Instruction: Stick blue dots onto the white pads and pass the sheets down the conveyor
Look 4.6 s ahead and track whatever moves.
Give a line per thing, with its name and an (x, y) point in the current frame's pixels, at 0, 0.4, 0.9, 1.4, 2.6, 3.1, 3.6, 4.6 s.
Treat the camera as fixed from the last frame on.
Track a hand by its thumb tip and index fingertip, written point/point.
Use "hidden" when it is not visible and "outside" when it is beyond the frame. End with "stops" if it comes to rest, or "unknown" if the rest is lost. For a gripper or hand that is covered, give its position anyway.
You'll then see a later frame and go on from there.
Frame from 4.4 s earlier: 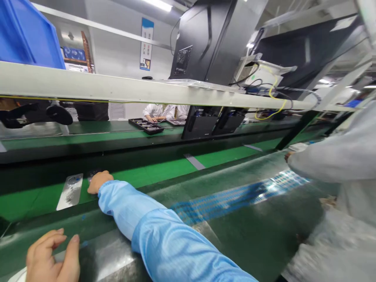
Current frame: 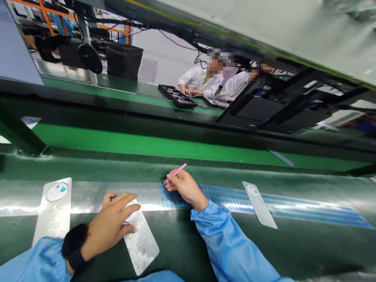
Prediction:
pink tweezers: (175, 173) (175, 173) (155, 189) (156, 187) (155, 187) (162, 197) hidden hidden
silver sheet with round white pad: (140, 241) (139, 232) (138, 236) stops
left hand: (130, 224)/(139, 210) (132, 225)/(136, 203) (135, 228)/(139, 205) (134, 228)/(138, 213) (132, 228)/(141, 211) (133, 229)/(141, 210) (136, 229)/(137, 210) (136, 230)/(136, 207)
right hand: (163, 174)/(168, 178) (163, 173)/(168, 179) (142, 191)/(147, 198) (142, 190)/(147, 196) (144, 192)/(146, 197) (154, 198)/(151, 203) (146, 218)/(140, 214) (143, 217)/(139, 214)

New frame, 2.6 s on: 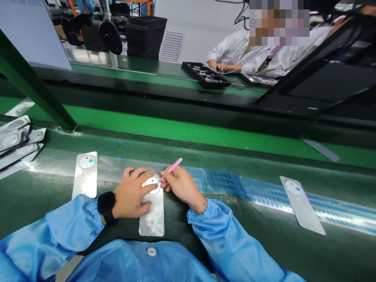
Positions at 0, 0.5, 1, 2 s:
pink tweezers: (172, 169) (179, 178) hidden hidden
right hand: (161, 172)/(162, 177) (170, 178)/(167, 182) (161, 195)/(155, 191) (158, 194)/(155, 191)

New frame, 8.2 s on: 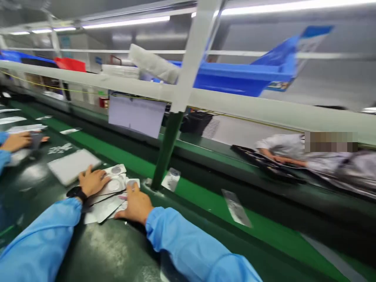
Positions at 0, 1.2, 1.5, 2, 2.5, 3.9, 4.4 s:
stack of silver sheets: (110, 194) (112, 208) (113, 213) (114, 213) (117, 212) (133, 219) (144, 235)
left hand: (105, 179)/(103, 176) (106, 218)/(105, 189) (105, 237)/(105, 196) (110, 235)/(105, 199) (114, 231)/(108, 200) (116, 238)/(89, 199) (130, 255)/(117, 208)
right hand: (112, 224)/(122, 188) (114, 195)/(124, 189) (115, 202)/(124, 193) (118, 204)/(124, 194) (124, 206)/(124, 197) (156, 228)/(155, 215) (162, 249)/(162, 237)

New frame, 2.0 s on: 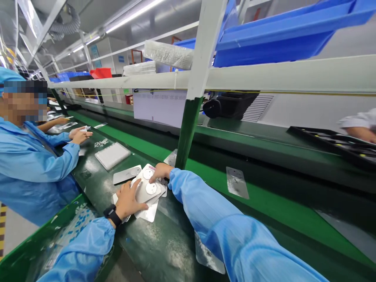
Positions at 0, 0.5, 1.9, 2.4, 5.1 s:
stack of silver sheets: (147, 192) (150, 192) (162, 197) (173, 211) hidden
left hand: (145, 208)/(139, 181) (148, 206)/(142, 182) (149, 208)/(128, 178) (160, 222)/(149, 187) unknown
right hand: (149, 185)/(154, 178) (154, 187)/(154, 180) (183, 207)/(181, 196) (190, 226)/(189, 216) unknown

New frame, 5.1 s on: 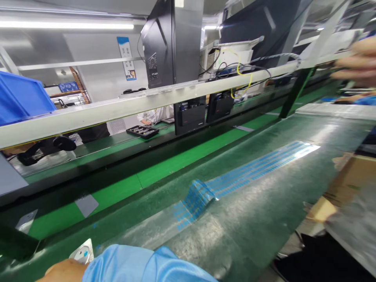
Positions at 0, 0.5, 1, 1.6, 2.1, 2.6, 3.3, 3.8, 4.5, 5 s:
silver sheet with round white pad: (26, 222) (26, 222) (26, 222) (26, 222) (26, 222) (26, 222) (26, 222) (26, 222) outside outside

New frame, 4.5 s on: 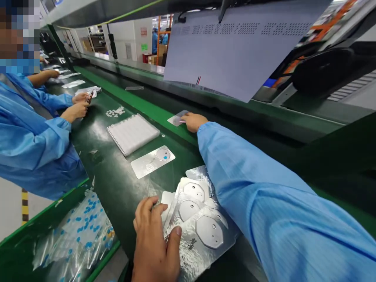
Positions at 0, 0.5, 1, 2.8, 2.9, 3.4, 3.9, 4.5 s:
pink tweezers: (174, 125) (175, 122) (191, 115) hidden hidden outside outside hidden
stack of silver sheets: (199, 223) (193, 222) (197, 226) (185, 225) stops
silver sheet with round white pad: (178, 118) (188, 125) (200, 134) outside outside hidden hidden hidden
dark gray sheet with holes: hidden hidden hidden (196, 138) (218, 201) outside outside outside
left hand: (173, 227)/(168, 208) (172, 225)/(167, 209) (164, 218)/(161, 205) (214, 120)/(194, 111) (243, 198)/(207, 159) outside/(225, 259) outside outside
right hand: (183, 125)/(178, 122) (180, 129)/(174, 125) (192, 122)/(192, 120) outside outside outside outside unknown

